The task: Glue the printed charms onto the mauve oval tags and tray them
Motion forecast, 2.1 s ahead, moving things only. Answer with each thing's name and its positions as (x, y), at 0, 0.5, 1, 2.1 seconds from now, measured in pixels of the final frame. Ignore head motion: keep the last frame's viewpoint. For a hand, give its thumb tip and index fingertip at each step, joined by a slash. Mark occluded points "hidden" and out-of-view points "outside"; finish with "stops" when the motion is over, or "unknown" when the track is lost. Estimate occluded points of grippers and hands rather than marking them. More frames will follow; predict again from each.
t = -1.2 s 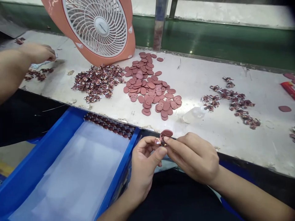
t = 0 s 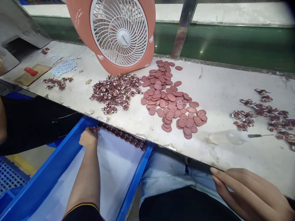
clear glue bottle with needle tip: (228, 138) (228, 138) (228, 138) (263, 190)
mauve oval tag: (96, 130) (97, 129) (102, 134) (102, 134)
printed figure charm: (93, 129) (95, 130) (100, 133) (100, 133)
mauve oval tag: (166, 128) (166, 128) (166, 128) (210, 177)
left hand: (97, 128)/(92, 128) (94, 125)/(89, 125) (176, 151)/(175, 132) (215, 184)/(216, 179)
right hand: (216, 174)/(213, 174) (232, 171)/(231, 168) (218, 146)/(225, 144) (220, 183)/(224, 174)

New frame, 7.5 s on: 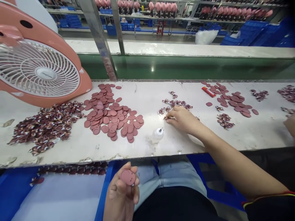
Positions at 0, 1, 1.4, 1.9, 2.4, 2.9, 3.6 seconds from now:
mauve oval tag: (128, 177) (145, 188) (146, 188) (144, 188) (143, 189) (141, 190) (134, 193)
printed figure charm: (166, 117) (145, 185) (145, 187) (142, 189) (140, 192) (138, 195) (130, 197)
left hand: (125, 171)/(128, 164) (142, 178)/(154, 191) (143, 179)/(154, 192) (142, 177)/(151, 185) (143, 180)/(150, 182) (142, 183)/(149, 182) (131, 186)/(144, 192)
right hand: (167, 119)/(166, 120) (154, 187)/(150, 187) (154, 188)/(146, 190) (150, 188)/(148, 193) (151, 187)/(150, 195) (149, 188)/(148, 195) (143, 196)/(131, 192)

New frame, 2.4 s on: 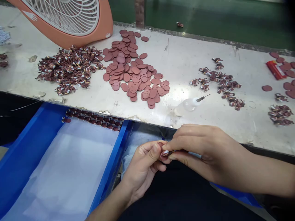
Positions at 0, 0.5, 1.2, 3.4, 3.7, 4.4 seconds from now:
clear glue bottle with needle tip: (187, 107) (187, 107) (187, 107) (187, 107) (187, 107) (184, 123)
mauve oval tag: (163, 151) (161, 152) (155, 152) (68, 120) stops
printed figure charm: (166, 153) (164, 156) (157, 155) (64, 119) stops
mauve oval tag: hidden hidden (132, 100) (132, 100) (132, 100) (156, 130)
left hand: (164, 144)/(169, 147) (163, 145)/(168, 147) (153, 144)/(163, 154) unknown
right hand: (173, 152)/(170, 159) (171, 152)/(169, 158) (166, 157)/(153, 150) unknown

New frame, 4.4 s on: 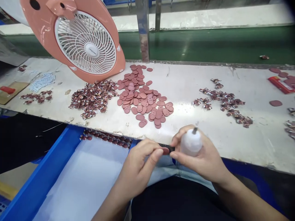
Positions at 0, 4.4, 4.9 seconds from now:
clear glue bottle with needle tip: (190, 145) (184, 124) (188, 125)
mauve oval tag: (165, 151) (145, 147) hidden
printed figure charm: hidden (174, 41) (196, 39)
left hand: (161, 151)/(167, 157) (144, 147)/(144, 138) unknown
right hand: (171, 155)/(178, 142) (189, 131)/(183, 111) (171, 49)/(174, 48)

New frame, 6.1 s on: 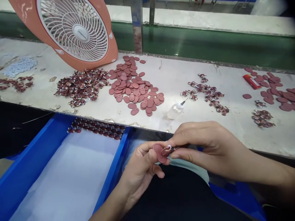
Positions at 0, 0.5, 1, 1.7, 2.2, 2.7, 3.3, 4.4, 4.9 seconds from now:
mauve oval tag: (160, 153) (159, 151) (159, 150) (157, 148) (154, 150) (148, 149) (142, 134) (79, 137) (82, 134)
printed figure charm: (168, 149) (163, 147) (161, 147) (157, 146) (152, 148) (145, 149) (135, 138) (72, 139) (76, 135)
left hand: (157, 149)/(166, 149) (155, 144)/(164, 149) (156, 143)/(164, 148) (155, 142)/(162, 146) (153, 143)/(160, 148) (142, 144)/(153, 148) (125, 136)/(143, 134) (77, 136)/(75, 137) (82, 133)/(77, 134)
right hand: (172, 154)/(162, 151) (169, 153)/(161, 152) (169, 153)/(161, 155) (166, 149)/(158, 152) (163, 150)/(156, 154) (158, 160)/(145, 144) (148, 141)/(141, 136) unknown

